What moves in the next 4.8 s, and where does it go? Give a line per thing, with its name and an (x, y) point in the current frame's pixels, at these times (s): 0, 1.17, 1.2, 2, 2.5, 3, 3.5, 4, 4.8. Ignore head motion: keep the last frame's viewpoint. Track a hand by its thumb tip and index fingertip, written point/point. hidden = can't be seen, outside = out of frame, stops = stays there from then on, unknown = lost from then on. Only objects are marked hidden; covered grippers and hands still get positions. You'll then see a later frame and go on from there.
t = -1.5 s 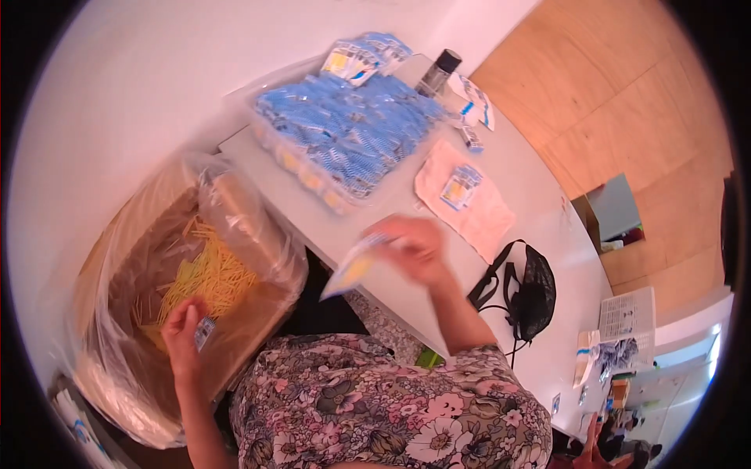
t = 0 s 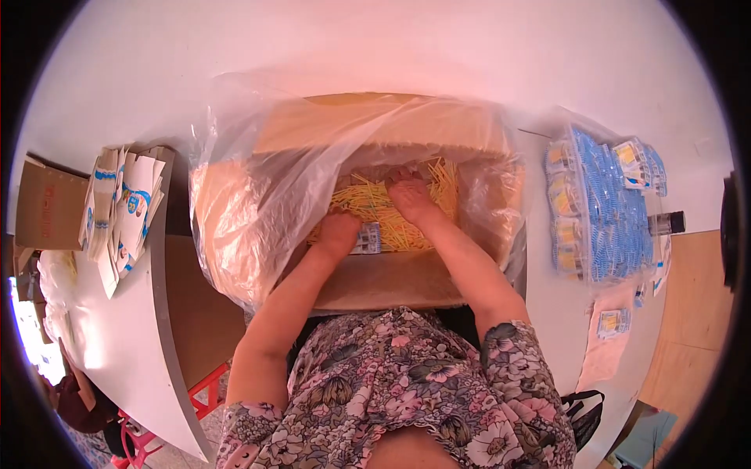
small blue and white packet: (367, 239) (376, 230) (378, 230) (412, 263) (426, 265) (422, 258) (418, 265) (396, 249) (404, 251)
bunch of yellow sticks: hidden (397, 185) (397, 184) (421, 217) (417, 222) (416, 218) (418, 223) (434, 263) (433, 265)
left hand: (346, 228)/(349, 226) (363, 227)/(362, 230) (366, 226)/(365, 231) (405, 253)/(409, 254) (415, 251)/(418, 249) (411, 244)/(413, 239) (411, 251)/(413, 251) (385, 239)/(390, 241) (396, 241)/(400, 244)
right hand: (396, 191)/(392, 185) (387, 163)/(382, 168) (387, 157)/(383, 163) (419, 199)/(400, 197) (423, 226)/(425, 195) (435, 223)/(437, 220) (404, 221)/(414, 219) (430, 255)/(439, 253) (422, 253)/(420, 251)

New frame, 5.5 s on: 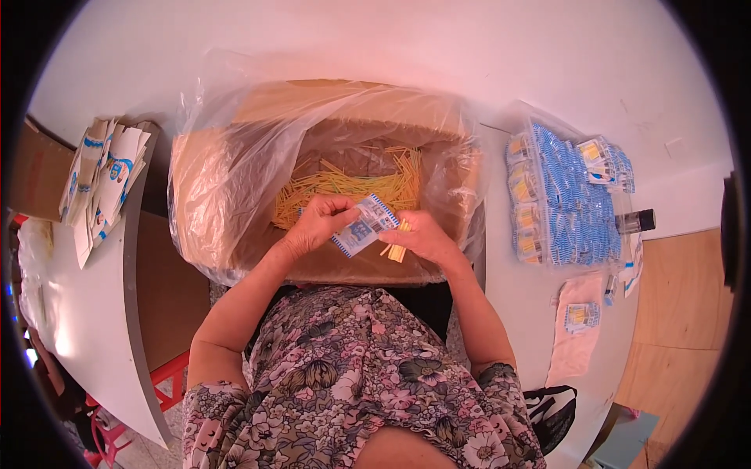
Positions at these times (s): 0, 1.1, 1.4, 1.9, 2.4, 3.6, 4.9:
small blue and white packet: (365, 226) (373, 225) (377, 231) (386, 229) (391, 220) (581, 318) (581, 318)
small blue and white packet: (307, 217) (307, 217) (307, 217) (307, 217) (307, 217) (327, 217) (344, 193)
bunch of yellow sticks: (398, 244) (405, 218) (403, 219) (397, 210) hidden hidden hidden
left hand: (356, 213)/(358, 219) (362, 224)/(371, 216) (364, 231)/(373, 223) (366, 235)/(374, 230) (378, 222)/(384, 224) (315, 223)/(314, 202) (342, 200)/(337, 205)
right hand: (384, 237)/(384, 234) (394, 197)/(399, 207) (390, 201)/(399, 208) (384, 201)/(400, 206) (411, 210)/(407, 204) (592, 300)/(602, 292) (407, 172)/(422, 173)

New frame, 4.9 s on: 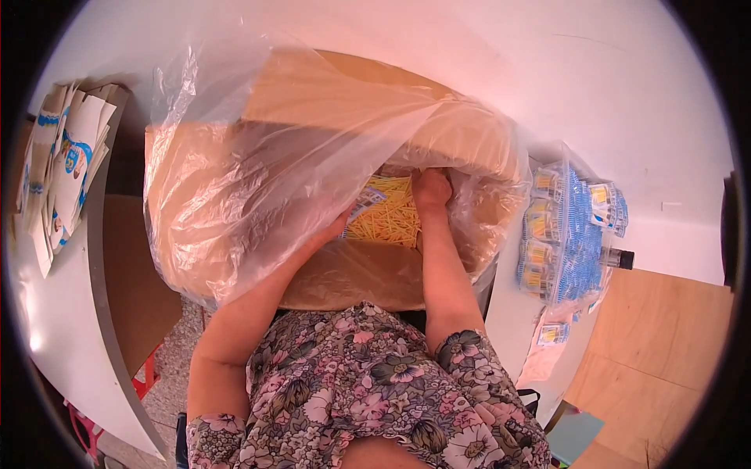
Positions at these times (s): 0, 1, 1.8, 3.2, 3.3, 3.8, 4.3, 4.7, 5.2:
small blue and white packet: (365, 203) (354, 207) (365, 240) (439, 275) (434, 259) (440, 262) (442, 273) (426, 281) (401, 259)
bunch of yellow sticks: hidden (396, 194) (406, 172) (422, 213) (417, 200) (415, 205) (412, 210) (418, 233) (405, 269)
left hand: (352, 201)/(344, 205) (337, 201)/(337, 201) (357, 232)/(359, 232) (425, 256)/(431, 253) (420, 234)/(427, 228) (424, 243)/(429, 240) (431, 246)/(437, 243) (409, 260)/(411, 255) (382, 243)/(381, 246)
right hand: (418, 169)/(431, 171) (395, 163)/(388, 170) (408, 150)/(402, 161) (437, 233)/(428, 196) (427, 242)/(448, 195) (398, 263)/(430, 201) (403, 248)/(429, 196) (420, 232)/(431, 226) (399, 243)/(400, 240)

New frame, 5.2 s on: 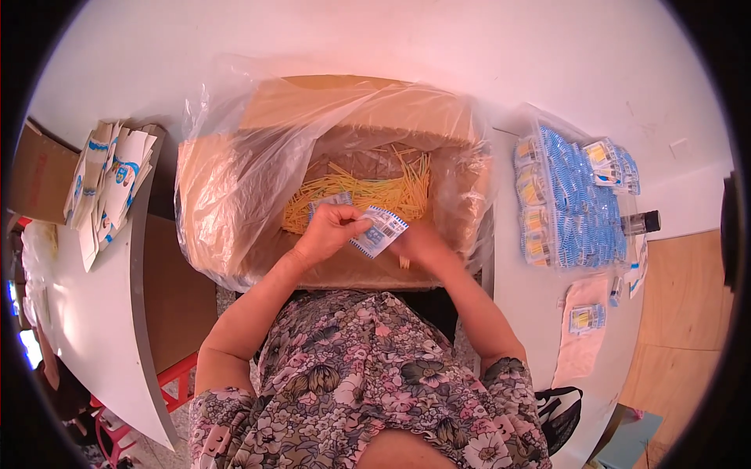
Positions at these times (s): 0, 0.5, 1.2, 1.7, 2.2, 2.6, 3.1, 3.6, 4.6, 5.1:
small blue and white packet: (378, 231) (373, 230) (380, 220) (391, 231) (427, 259) (582, 320) (580, 317) (586, 316) stops
small blue and white packet: (330, 204) (330, 204) (330, 204) (330, 204) (330, 204) (330, 204) (336, 214) (363, 211) (348, 193) (347, 178)
bunch of yellow sticks: (405, 259) (410, 244) (425, 233) (401, 220) hidden hidden hidden hidden hidden hidden
left hand: (367, 224)/(368, 228) (368, 224)/(370, 228) (365, 223)/(370, 217) (379, 232)/(385, 230) (399, 243)/(406, 234) (319, 223)/(317, 204) (328, 217)/(322, 200) (360, 218)/(368, 216) (338, 201)/(337, 202) (347, 185)/(343, 185)
right hand: (395, 234)/(398, 232) (391, 228)/(387, 227) (413, 209)/(419, 223) (396, 195)/(412, 202) (461, 267)/(468, 259) (593, 322)/(599, 316) (587, 303)/(599, 295) (370, 226)/(374, 216) (387, 211)/(393, 212) (419, 202)/(420, 203)

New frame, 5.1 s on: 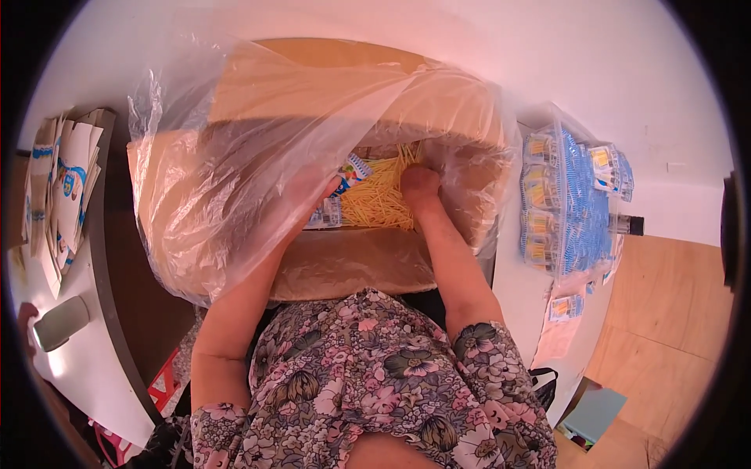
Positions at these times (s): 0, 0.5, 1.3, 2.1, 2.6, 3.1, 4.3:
small blue and white packet: (350, 175) (349, 176) (362, 229) (354, 209) (407, 249) (417, 265) (425, 276)
bunch of yellow sticks: hidden (409, 155) hidden hidden (380, 198) (419, 217) (426, 220)
left hand: (343, 176)/(335, 173) (336, 182)/(332, 181) (369, 216)/(372, 210) (357, 196)/(361, 188) (398, 230)/(402, 230) (405, 238)/(407, 232) (406, 248)/(405, 243)
right hand: (410, 180)/(410, 181) (413, 171)/(413, 170) (372, 211)/(367, 201) (409, 126)/(401, 130) (391, 182)/(375, 200) (403, 213)/(401, 208) (406, 214)/(412, 216)

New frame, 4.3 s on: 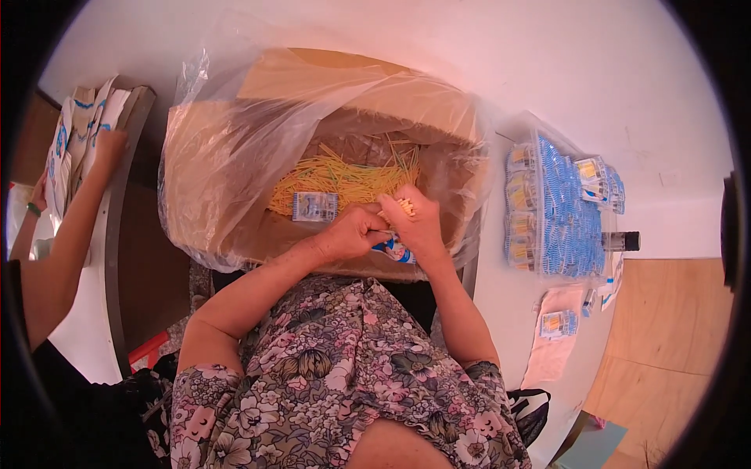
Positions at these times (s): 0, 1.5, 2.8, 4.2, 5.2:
small blue and white packet: (397, 247) (438, 245) (556, 316) stops
small blue and white packet: (315, 206) (315, 206) (316, 193) (323, 177) (328, 182)
left hand: (388, 235)/(387, 231) (406, 242)/(411, 238) (312, 203)/(310, 189) (318, 164)/(308, 162) (315, 175)/(310, 162)
right hand: (388, 201)/(394, 206) (431, 242)/(437, 232) (375, 231)/(382, 212) (401, 192)/(402, 196) (399, 155)/(397, 160)

